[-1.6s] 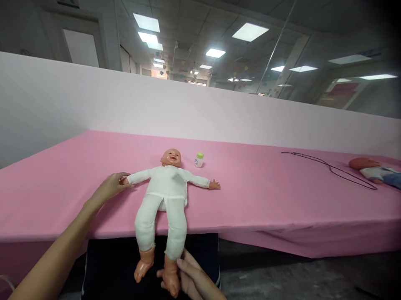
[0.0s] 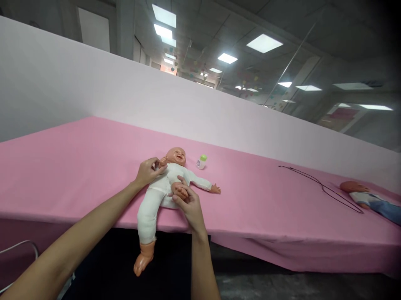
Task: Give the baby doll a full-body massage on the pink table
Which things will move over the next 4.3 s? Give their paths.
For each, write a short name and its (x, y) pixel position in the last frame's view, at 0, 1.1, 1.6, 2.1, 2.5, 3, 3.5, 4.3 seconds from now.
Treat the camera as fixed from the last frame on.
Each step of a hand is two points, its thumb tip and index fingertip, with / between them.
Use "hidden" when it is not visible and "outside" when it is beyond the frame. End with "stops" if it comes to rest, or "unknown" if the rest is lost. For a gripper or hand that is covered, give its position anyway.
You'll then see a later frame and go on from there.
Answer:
left hand: (166, 165)/(160, 168) (141, 151)/(143, 159) (163, 162)/(157, 166) unknown
right hand: (173, 196)/(175, 190) (183, 284)/(177, 262) (182, 194)/(184, 185) (174, 234)/(173, 218) (177, 211)/(178, 201) (162, 211)/(163, 196) (183, 280)/(169, 245) (204, 216)/(198, 212)

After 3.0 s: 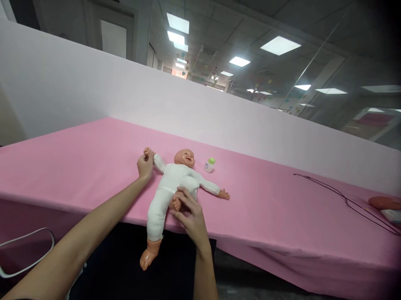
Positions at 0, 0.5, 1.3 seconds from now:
right hand: (168, 211)/(169, 196) (188, 279)/(174, 244) (210, 219)/(204, 214)

